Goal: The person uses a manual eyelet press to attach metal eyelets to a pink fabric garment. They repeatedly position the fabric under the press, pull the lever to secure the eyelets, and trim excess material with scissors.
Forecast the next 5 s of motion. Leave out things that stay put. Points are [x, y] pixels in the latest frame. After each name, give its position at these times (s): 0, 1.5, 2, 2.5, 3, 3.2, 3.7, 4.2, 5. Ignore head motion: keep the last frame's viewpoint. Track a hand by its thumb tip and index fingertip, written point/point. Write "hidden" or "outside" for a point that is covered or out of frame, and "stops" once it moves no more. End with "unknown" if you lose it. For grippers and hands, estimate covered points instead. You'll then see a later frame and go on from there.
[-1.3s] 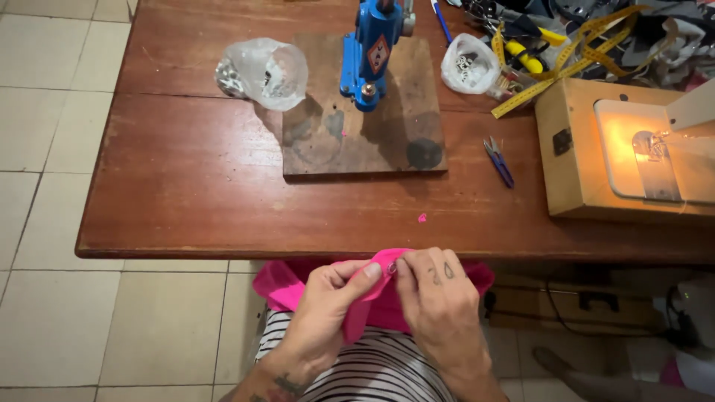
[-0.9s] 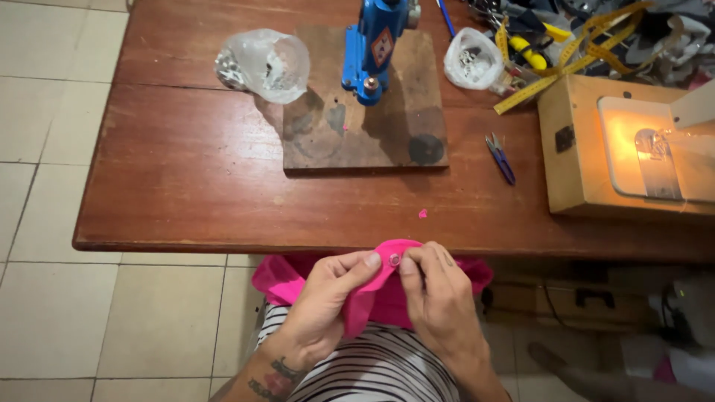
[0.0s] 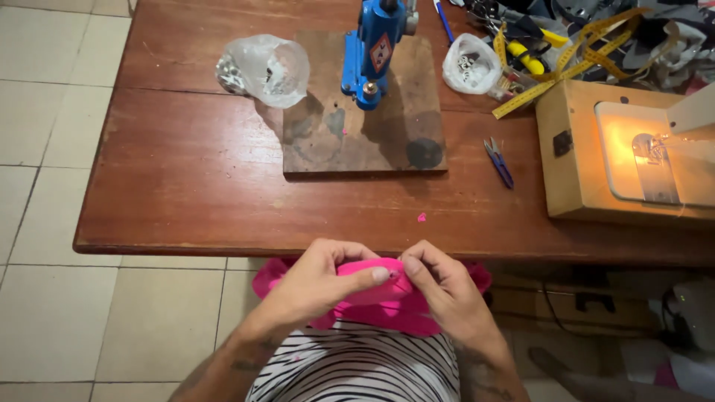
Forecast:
pink fabric garment: [374, 293] [370, 286] [370, 288] [378, 287] [377, 287] [376, 286] [376, 287] [382, 290] [375, 254]
dark blue thread snips: [498, 163] [498, 163] [498, 163] [498, 163] [498, 163] [498, 163] [498, 163] [501, 159] [422, 196]
left hand: [390, 275]/[394, 277] [377, 247]/[389, 253] [389, 246]/[401, 252] [393, 253]/[398, 257] [383, 246]/[392, 254] [384, 247]/[399, 253] [385, 248]/[398, 256] [387, 250]/[404, 260] [393, 181]/[399, 192]
right hand: [406, 261]/[403, 276] [387, 276]/[390, 213] [395, 253]/[408, 247] [403, 265]/[409, 271] [450, 232]/[454, 233] [404, 266]/[405, 246] [466, 237]/[457, 231] [508, 169]/[508, 171] [413, 206]/[420, 191]

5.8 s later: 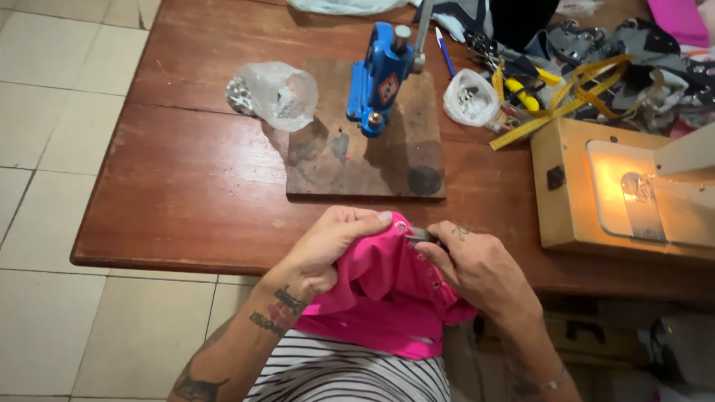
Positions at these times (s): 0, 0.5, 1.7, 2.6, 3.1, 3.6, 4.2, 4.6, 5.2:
pink fabric garment: [378, 286] [382, 293] [378, 296] [378, 299] [378, 298] [381, 300] stops
dark blue thread snips: [429, 237] [435, 248] [425, 251] [430, 253] [427, 256] [430, 254] [431, 262] [437, 258] [479, 224]
left hand: [393, 218]/[397, 229] [398, 223]/[401, 234] [396, 227]/[407, 235] [396, 231]/[407, 243] [398, 229]/[404, 240] [410, 235]/[418, 247] [409, 229]/[415, 248] [410, 231]/[417, 247] [403, 233]/[398, 244]
right hand: [422, 246]/[426, 234] [418, 246]/[417, 249] [414, 260]/[423, 261] [420, 265]/[427, 254] [414, 272]/[427, 255] [422, 271]/[450, 262] [421, 272]/[423, 261] [424, 269]/[439, 263] [462, 221]/[469, 220]

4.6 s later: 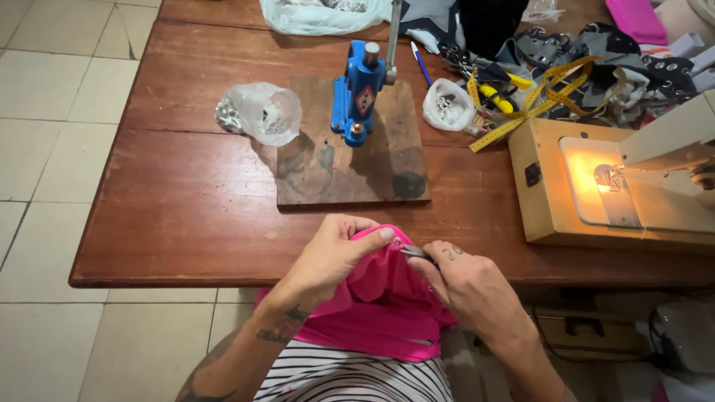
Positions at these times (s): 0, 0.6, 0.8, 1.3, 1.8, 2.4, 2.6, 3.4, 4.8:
pink fabric garment: [374, 299] [377, 298] [376, 300] [376, 297] [368, 302] [363, 301] [374, 307] [340, 270] [352, 322]
dark blue thread snips: [421, 255] [460, 220] [462, 211] [475, 182] [482, 187] stops
left hand: [394, 231]/[403, 245] [389, 234]/[386, 245] [404, 258]/[390, 253] [374, 227]/[365, 248] [382, 233]/[386, 260] [371, 255]/[358, 270] [385, 279]/[381, 285] [263, 209]/[258, 203] [291, 344]/[291, 356]
right hand: [411, 267]/[425, 260] [445, 220]/[452, 218] [448, 206]/[464, 214] [470, 189]/[487, 167] [396, 267]/[387, 258] [428, 251]/[417, 260] [430, 252]/[418, 270] [407, 200]/[407, 214] [444, 324]/[435, 324]

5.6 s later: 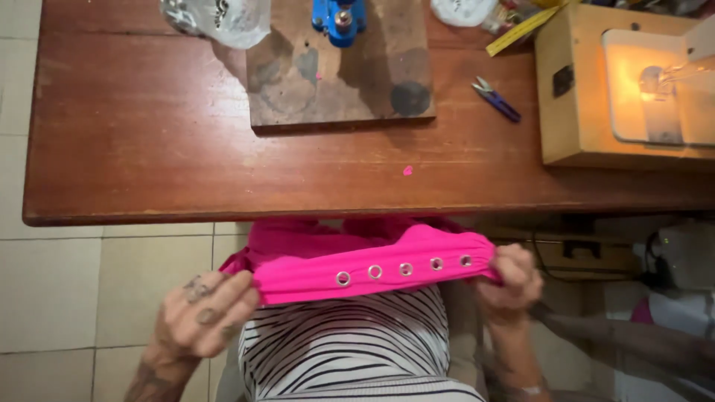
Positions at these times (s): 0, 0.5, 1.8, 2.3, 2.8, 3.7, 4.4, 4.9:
pink fabric garment: [363, 264] [358, 258] [344, 198] [342, 204] [339, 221] [354, 237] [351, 245] [353, 247]
dark blue thread snips: [496, 100] [496, 100] [496, 100] [496, 100] [490, 93] [418, 213] [398, 229] [398, 233]
left hand: [260, 294]/[257, 291] [274, 254]/[263, 258] [340, 148]/[338, 150] [333, 152]/[330, 163] [315, 164]/[305, 192] [339, 199]/[364, 203] [349, 216]/[378, 223] [354, 219]/[379, 227]
right hand: [482, 257]/[495, 264] [465, 258]/[464, 265] [357, 122]/[362, 142] [358, 141]/[357, 151] [489, 102]/[498, 81] [412, 229]/[419, 206] [386, 253]/[402, 224] [384, 256]/[408, 222]

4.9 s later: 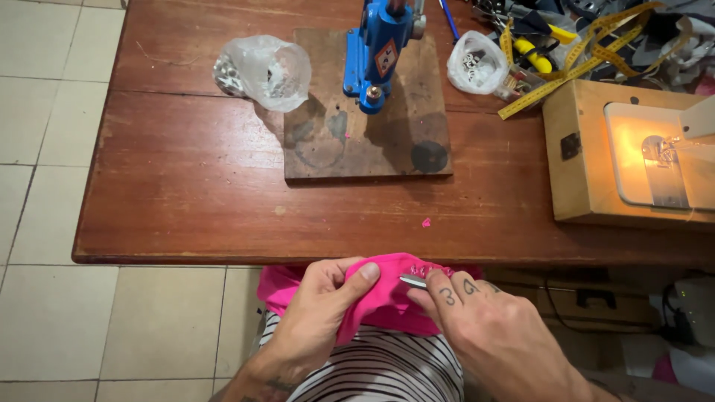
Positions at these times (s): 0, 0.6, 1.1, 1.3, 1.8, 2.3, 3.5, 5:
dark blue thread snips: [420, 283] [432, 287] [433, 291] [433, 291] [431, 297] [439, 295] [430, 299] [445, 304]
left hand: [380, 268]/[402, 276] [380, 267]/[406, 270] [387, 271]/[416, 271] [389, 273]/[417, 271] [388, 274]/[416, 275] [394, 273]/[413, 284] [395, 279]/[419, 286] [397, 283]/[426, 282]
right hand: [406, 304]/[430, 273] [418, 307]/[434, 277] [420, 312]/[436, 287] [435, 316]/[429, 288] [421, 315]/[431, 299] [426, 313]/[432, 282] [419, 313]/[429, 288] [436, 320]/[443, 294]

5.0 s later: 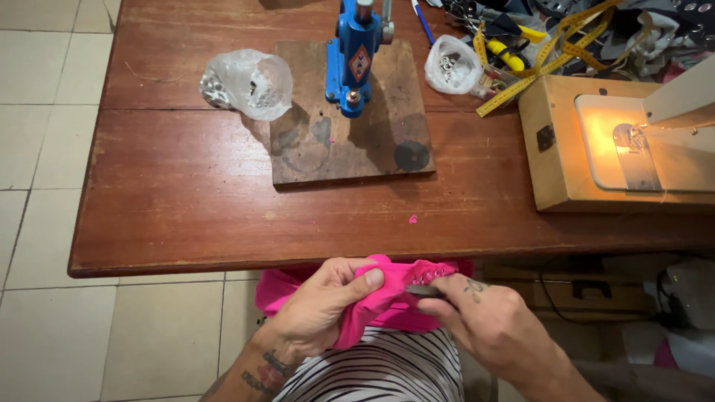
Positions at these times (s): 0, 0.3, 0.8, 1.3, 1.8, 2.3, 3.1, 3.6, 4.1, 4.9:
pink fabric garment: [372, 298] [374, 299] [372, 299] [372, 300] [375, 301] [372, 293] [367, 264] [351, 268] [344, 268] [359, 265]
dark blue thread snips: [427, 291] [427, 292] [427, 292] [427, 292] [430, 289] [421, 250] [480, 157] stops
left hand: [383, 276]/[411, 275] [385, 276]/[407, 280] [384, 278]/[407, 280] [387, 279]/[408, 286] [390, 279]/[402, 293] [382, 271]/[402, 269] [352, 228]/[374, 234] [328, 231]/[351, 234] [326, 213]/[339, 216] [334, 207]/[348, 206]
right hand: [424, 311]/[429, 286] [422, 312]/[429, 283] [422, 309]/[435, 287] [417, 314]/[426, 280] [429, 308]/[429, 276] [395, 255]/[405, 266] [468, 160]/[484, 158] [336, 159]/[311, 137] [236, 88]/[237, 95] [258, 123]/[235, 85]

